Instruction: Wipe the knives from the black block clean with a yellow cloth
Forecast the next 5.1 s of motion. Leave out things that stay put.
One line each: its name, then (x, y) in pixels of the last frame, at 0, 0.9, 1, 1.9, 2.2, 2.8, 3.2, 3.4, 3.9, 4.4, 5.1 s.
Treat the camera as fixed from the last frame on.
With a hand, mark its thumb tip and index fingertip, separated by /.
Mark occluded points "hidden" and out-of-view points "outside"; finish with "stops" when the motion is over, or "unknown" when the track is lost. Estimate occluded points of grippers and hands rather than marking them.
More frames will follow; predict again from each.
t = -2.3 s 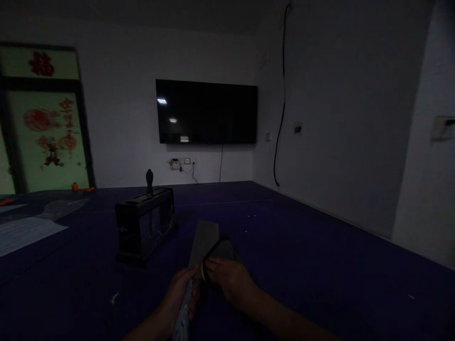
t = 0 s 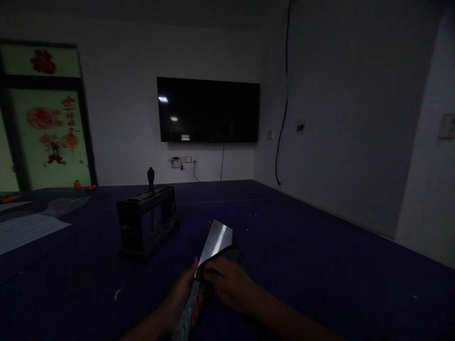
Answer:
steel cleaver with gray patterned handle: (206, 256) (207, 269) (207, 269) (210, 270) (207, 271) (207, 272) (215, 271) (217, 273) (211, 270) (218, 272) (219, 275)
yellow and gray cloth: (226, 258) (229, 262) (229, 263) (233, 266) (229, 263) (228, 264) (237, 265) (240, 266) (233, 264) (240, 265) (243, 266)
left hand: (196, 257)/(203, 297) (201, 258)/(204, 300) (199, 257)/(204, 299) (202, 259)/(204, 303) (202, 261)/(203, 302) (200, 259)/(204, 300) (203, 261)/(203, 306) (201, 262)/(204, 308) (200, 260)/(203, 303) (205, 263)/(204, 308) (207, 268)/(204, 310)
right hand: (216, 286)/(201, 281) (220, 268)/(207, 258) (219, 269)/(206, 261) (228, 258)/(213, 248) (220, 264)/(208, 256) (220, 266)/(207, 261) (232, 250)/(218, 242) (235, 246)/(222, 238) (227, 258)/(213, 250) (234, 248)/(221, 239) (240, 245)/(229, 232)

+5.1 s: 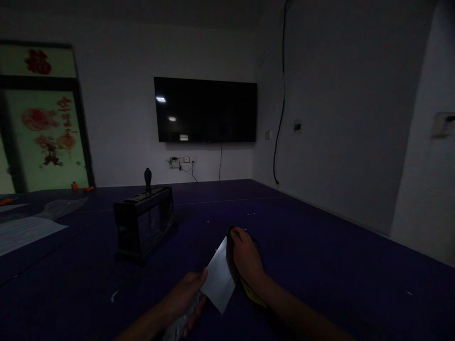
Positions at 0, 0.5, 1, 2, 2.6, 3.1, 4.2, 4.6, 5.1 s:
steel cleaver with gray patterned handle: (217, 275) (217, 275) (215, 271) (208, 263) (203, 259) (199, 258) stops
yellow and gray cloth: (241, 265) (242, 265) (242, 266) (239, 262) (236, 259) (226, 261) stops
left hand: (205, 268)/(201, 310) (206, 267)/(202, 310) (198, 264)/(201, 305) (195, 258)/(199, 295) (191, 254)/(197, 291) stops
right hand: (238, 245)/(226, 232) (238, 244)/(227, 232) (239, 245)/(228, 233) (232, 252)/(221, 240) (229, 260)/(215, 249) (220, 287)/(204, 275) (222, 277)/(208, 271) (216, 288)/(203, 281) (221, 273)/(209, 266)

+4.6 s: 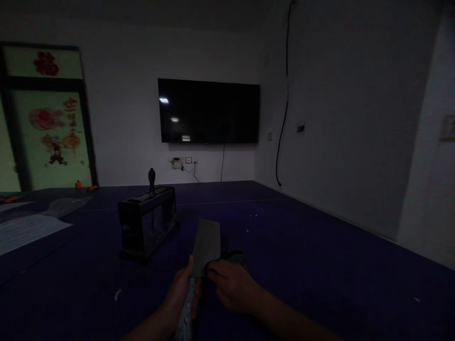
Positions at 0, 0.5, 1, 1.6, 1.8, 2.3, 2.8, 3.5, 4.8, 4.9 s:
left hand: (194, 255)/(201, 288) (193, 254)/(200, 290) (195, 254)/(201, 290) (194, 254)/(202, 287) (192, 253)/(202, 288) (190, 256)/(203, 293) (192, 256)/(204, 297) (190, 257)/(203, 291) stops
right hand: (219, 289)/(206, 281) (224, 274)/(212, 267) (219, 284)/(207, 275) (221, 279)/(207, 272) (224, 271)/(212, 263) (219, 282)/(206, 271) (214, 287)/(200, 278) (225, 269)/(215, 263) unknown

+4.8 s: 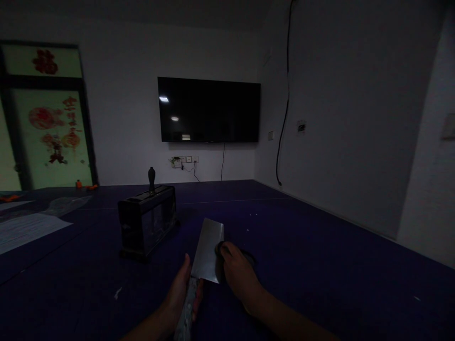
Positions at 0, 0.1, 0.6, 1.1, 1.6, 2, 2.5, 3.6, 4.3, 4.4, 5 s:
steel cleaver with gray patterned handle: (205, 260) (205, 261) (205, 269) (207, 265) (205, 261) (208, 265) (209, 271) (207, 261) (209, 271) (209, 271) (209, 263)
left hand: (190, 255)/(201, 289) (191, 255)/(202, 289) (198, 257)/(205, 297) (196, 256)/(204, 298) (191, 255)/(201, 291) (195, 255)/(202, 297) (201, 260)/(204, 303) (192, 255)/(201, 293) (198, 261)/(204, 303) (197, 260)/(204, 302) (193, 255)/(201, 295)

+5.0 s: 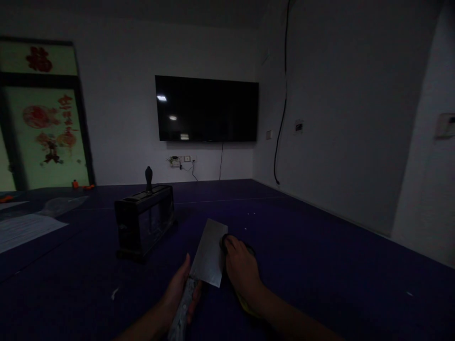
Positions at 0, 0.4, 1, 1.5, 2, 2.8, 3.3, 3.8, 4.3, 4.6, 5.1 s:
steel cleaver with gray patterned handle: (206, 262) (209, 270) (208, 270) (207, 264) (211, 273) (210, 266) (212, 270) (211, 275) (215, 276) (213, 273) (208, 263)
left hand: (191, 255)/(198, 294) (195, 261)/(200, 303) (195, 261)/(202, 301) (190, 256)/(198, 296) (199, 260)/(205, 301) (193, 258)/(199, 299) (195, 259)/(199, 302) (200, 260)/(204, 304) (202, 262)/(201, 309) (199, 259)/(201, 306) (189, 255)/(196, 297)

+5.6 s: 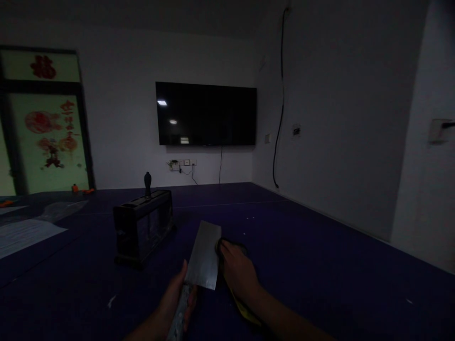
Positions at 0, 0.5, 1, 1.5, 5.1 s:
steel cleaver with gray patterned handle: (202, 264) (177, 212) (151, 162) (137, 166) (167, 184)
yellow and gray cloth: (234, 276) (220, 266) (220, 266) (219, 266) (221, 262)
black-handled sharpening steel: (148, 189) (148, 189) (148, 189) hidden (151, 129)
left hand: (187, 260)/(193, 299) (185, 236)/(173, 237) (131, 168)/(136, 162) (133, 157)/(124, 155) (172, 112)/(161, 120)
right hand: (229, 260)/(218, 247) (210, 296)/(199, 288) (209, 291)/(199, 284) (209, 292)/(200, 283) (210, 289)/(201, 279)

